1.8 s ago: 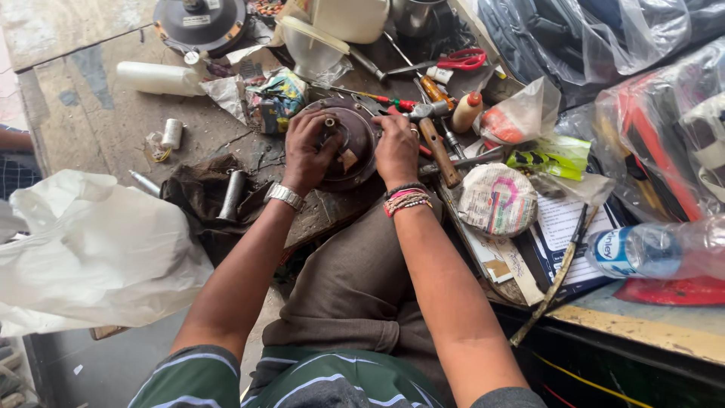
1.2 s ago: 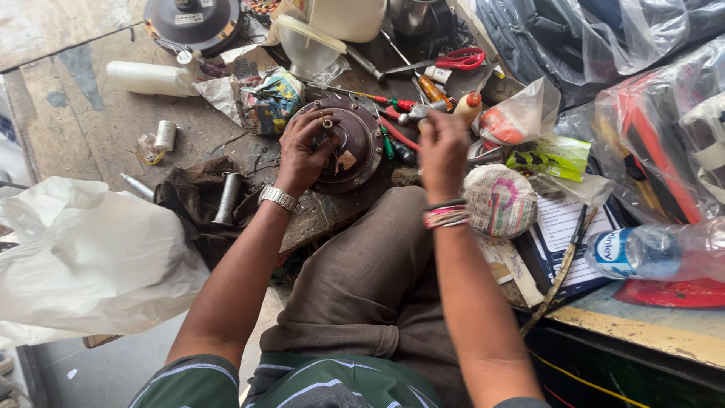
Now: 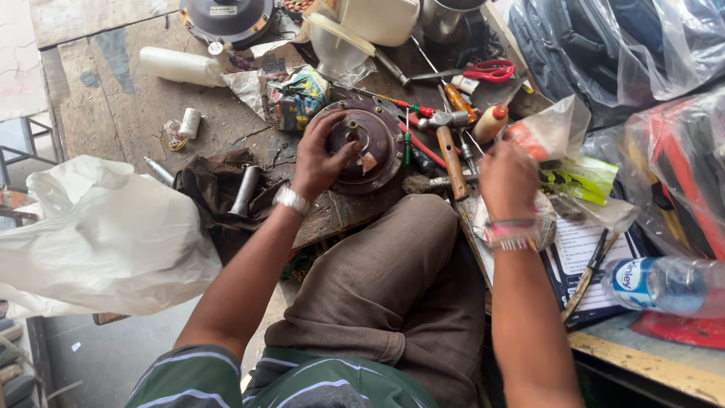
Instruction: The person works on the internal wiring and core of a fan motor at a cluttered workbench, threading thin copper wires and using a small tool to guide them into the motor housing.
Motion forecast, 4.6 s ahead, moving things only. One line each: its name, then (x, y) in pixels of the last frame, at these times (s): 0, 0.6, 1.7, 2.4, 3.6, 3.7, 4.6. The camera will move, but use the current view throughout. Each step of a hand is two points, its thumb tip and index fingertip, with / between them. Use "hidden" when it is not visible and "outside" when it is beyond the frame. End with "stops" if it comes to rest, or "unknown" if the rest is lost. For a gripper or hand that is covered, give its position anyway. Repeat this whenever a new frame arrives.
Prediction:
maroon round fan motor with orange sticker: (357, 146) (346, 160) (346, 160) (348, 158) (345, 134) stops
thin piece of wire: (475, 145) (389, 201) (379, 217) (390, 193) (360, 131) stops
left hand: (358, 147)/(344, 117) (344, 172)/(356, 173) (359, 199)/(361, 204) (342, 151)/(339, 145) (345, 94)/(342, 93) stops
right hand: (487, 152)/(492, 155) (415, 222)/(413, 219) (397, 231)/(399, 228) (394, 203)/(392, 198) (371, 139)/(376, 136) stops

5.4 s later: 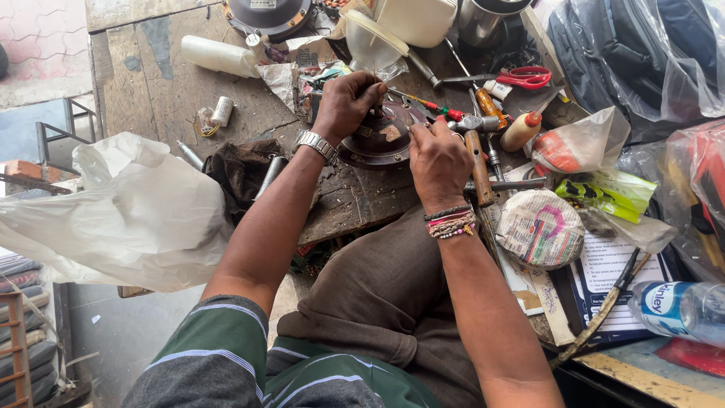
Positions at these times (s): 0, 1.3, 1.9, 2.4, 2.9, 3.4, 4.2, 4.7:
thin piece of wire: (408, 117) (407, 115) (405, 113) (405, 123) (389, 128) (388, 123) (390, 114) (389, 121)
left hand: (384, 87)/(380, 85) (384, 89)/(380, 88) (386, 91)/(382, 89) (383, 99)/(380, 93) (382, 104)/(379, 99) stops
right hand: (412, 137)/(414, 128) (411, 134)/(412, 123) (414, 122)/(416, 122) (404, 134)/(408, 130) (401, 140)/(401, 132) (397, 133)/(399, 128) (395, 118)/(399, 115) (393, 120)/(400, 124)

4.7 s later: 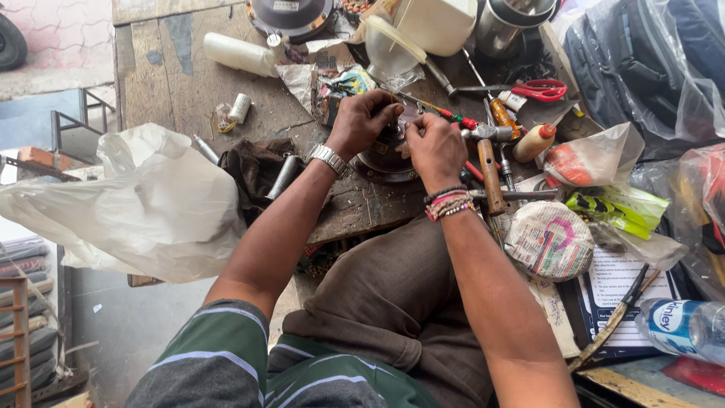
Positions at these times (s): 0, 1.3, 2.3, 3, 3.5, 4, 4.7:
maroon round fan motor with orange sticker: (392, 143) (390, 159) (394, 160) (394, 160) (391, 156) (392, 157) (425, 201)
thin piece of wire: (406, 125) (435, 154) (437, 152) (433, 168) (445, 159) (446, 156) (485, 230)
left hand: (399, 108)/(394, 103) (380, 132)/(378, 123) (375, 167)/(367, 136) (386, 179)/(377, 148) (345, 155)/(354, 128) (394, 135)/(389, 125) (414, 148)/(419, 150)
right hand: (410, 124)/(416, 128) (436, 160)/(438, 153) (437, 159)/(439, 158) (443, 160)/(441, 159) (449, 161)/(446, 155) (443, 161)/(449, 145) (497, 190)/(497, 173)

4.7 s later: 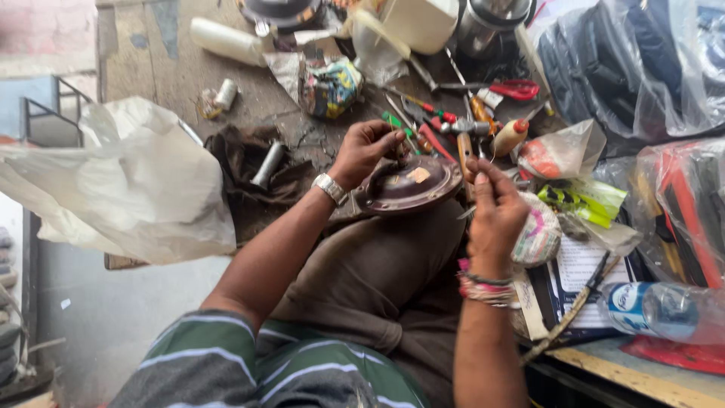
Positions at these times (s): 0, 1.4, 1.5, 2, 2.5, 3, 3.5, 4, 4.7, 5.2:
maroon round fan motor with orange sticker: (410, 185) (413, 186) (414, 183) (414, 182) (412, 186) (395, 184) (397, 190) (389, 181) stops
small green-handled screwdriver: hidden hidden hidden hidden hidden hidden (438, 203) (404, 198) (393, 194) (393, 184)
left hand: (400, 134)/(405, 137) (399, 139)/(403, 142) (401, 138)/(404, 139) (401, 138)/(405, 141) (400, 144)/(402, 146) (392, 172)/(395, 153) (382, 185)/(387, 170) (390, 177)/(389, 158) (386, 174)/(388, 147) (398, 161)/(399, 150)
right hand: (478, 172)/(479, 157) (443, 127)/(443, 122) (434, 141)/(438, 133) (419, 153)/(425, 142) (420, 155)/(423, 146) (414, 116)/(424, 116) (451, 186)/(445, 183) (416, 192)/(412, 187) (385, 196)/(388, 183) (393, 189)/(391, 178)

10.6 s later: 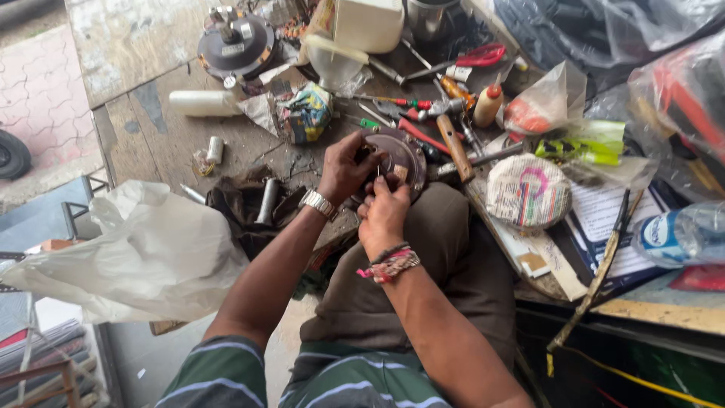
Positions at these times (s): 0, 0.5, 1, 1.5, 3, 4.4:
left hand: (383, 156)/(373, 139) (381, 156)/(373, 146) (368, 151)/(368, 144) (376, 155)/(371, 148) (376, 170)/(377, 143) (378, 168)/(378, 146)
right hand: (378, 176)/(384, 176) (378, 178)/(378, 172) (379, 177)/(378, 173) (369, 181)/(364, 181) (388, 180)/(390, 168) (396, 167)/(392, 158)

